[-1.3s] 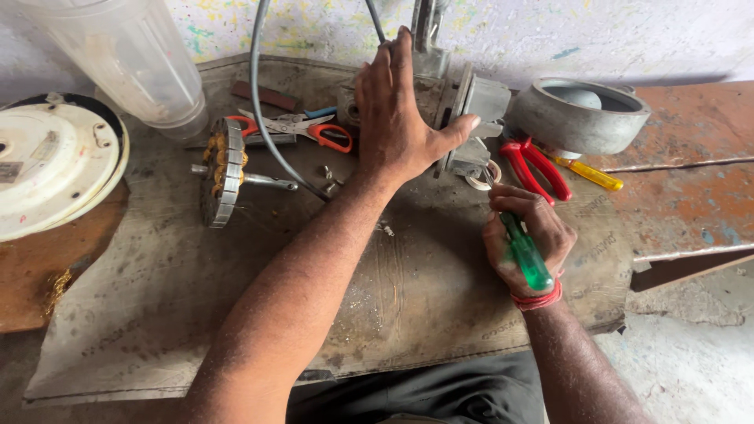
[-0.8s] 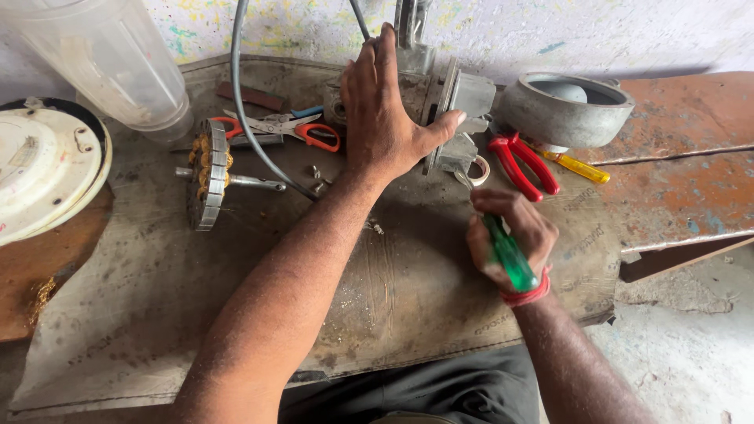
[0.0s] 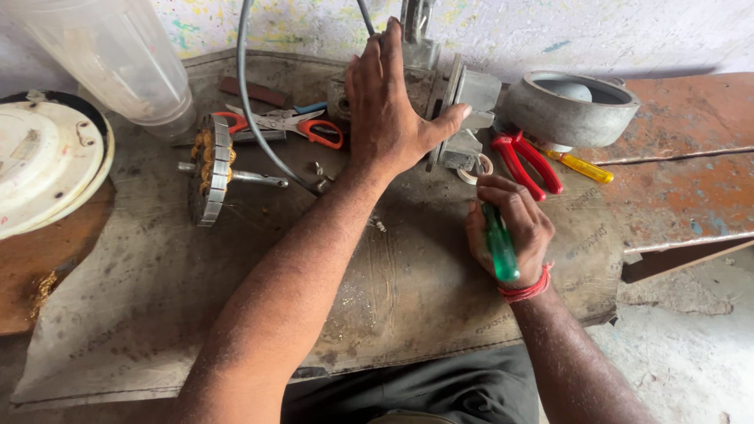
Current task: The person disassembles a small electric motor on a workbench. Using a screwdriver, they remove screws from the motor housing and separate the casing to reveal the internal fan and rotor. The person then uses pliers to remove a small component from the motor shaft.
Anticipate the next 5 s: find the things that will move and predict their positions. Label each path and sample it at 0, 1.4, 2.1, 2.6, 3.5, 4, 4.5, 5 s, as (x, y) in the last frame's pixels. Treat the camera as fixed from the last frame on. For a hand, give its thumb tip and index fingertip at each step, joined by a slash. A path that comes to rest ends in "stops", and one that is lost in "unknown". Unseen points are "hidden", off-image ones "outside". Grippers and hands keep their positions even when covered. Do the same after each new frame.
green-handled screwdriver: (494, 224) (490, 216) (502, 232) (501, 231) (516, 262) (511, 236) (548, 192) (543, 179)
right hand: (481, 204)/(486, 197) (475, 198)/(482, 186) (478, 198)/(477, 189) (475, 199)/(476, 190) (490, 230)/(487, 221) (493, 208)/(489, 203) (517, 191)/(514, 183) (511, 182)/(526, 179)

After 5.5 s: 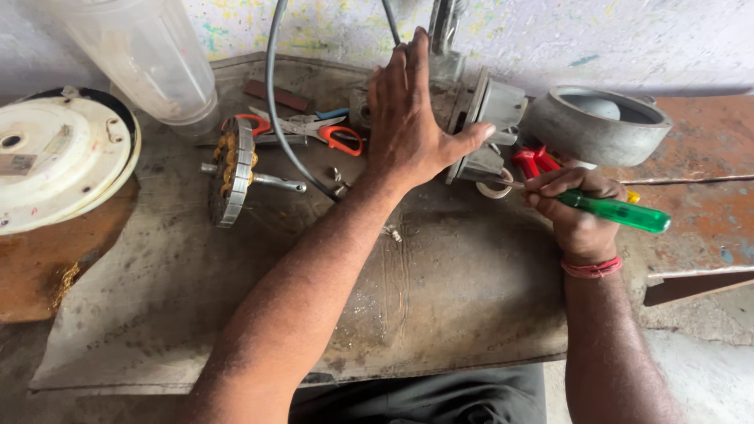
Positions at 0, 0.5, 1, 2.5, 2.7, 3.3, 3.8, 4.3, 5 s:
green-handled screwdriver: (577, 200) (538, 210) (535, 211) (534, 215) (535, 215) (553, 209) (544, 218) (555, 215) (559, 210)
right hand: (518, 191)/(537, 189) (513, 195)/(521, 195) (506, 191)/(513, 192) (503, 194)/(510, 193) (506, 192)/(516, 194) (511, 189)/(517, 187) (509, 191)/(516, 194) (512, 196)/(519, 197) (515, 194)/(522, 193)

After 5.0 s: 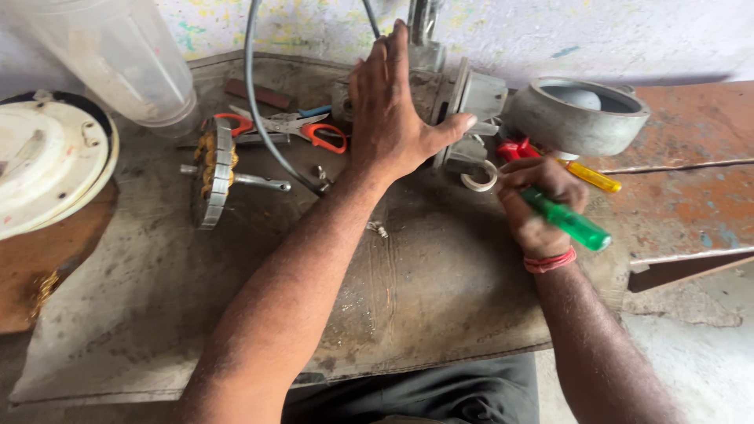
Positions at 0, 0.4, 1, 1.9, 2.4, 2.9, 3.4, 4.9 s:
green-handled screwdriver: (544, 205) (518, 214) (515, 216) (503, 223) (534, 224) (507, 241) (524, 231) (451, 177)
left hand: (473, 122)/(398, 27) (473, 123)/(402, 28) (473, 123)/(400, 30) (475, 124)/(403, 29) (476, 126)/(402, 30) (475, 122)/(401, 29) (473, 124)/(402, 31) (226, 121)/(188, 60)
right hand: (501, 190)/(507, 189) (490, 190)/(495, 191) (484, 188)/(484, 182) (486, 194)/(486, 191) (503, 195)/(507, 194) (490, 203)/(494, 199) (502, 194)/(506, 193) (493, 228)/(509, 178)

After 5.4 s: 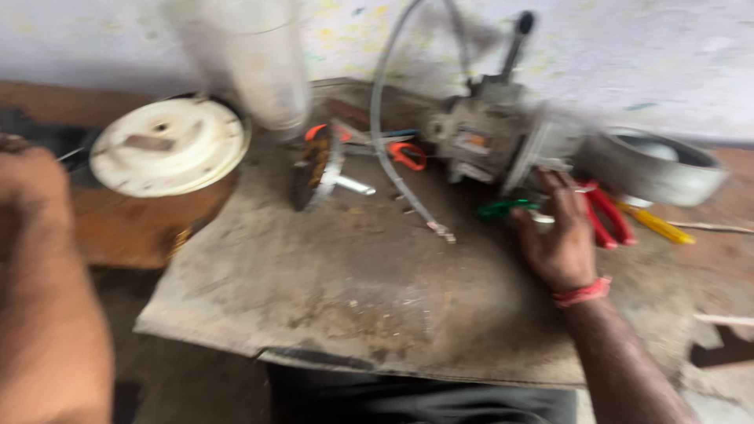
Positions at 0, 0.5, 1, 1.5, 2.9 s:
silver ring spanner: (71, 155) (64, 162) (234, 186) (521, 228) (593, 269)
left hand: (30, 125)/(25, 118) (87, 177)/(62, 160) (132, 154)/(112, 140) (467, 217)/(474, 209) (546, 181)/(585, 133)
right hand: (516, 209)/(540, 170) (526, 206)/(546, 170) (535, 209)/(556, 176) (578, 270)/(553, 219) (597, 259)/(592, 233)

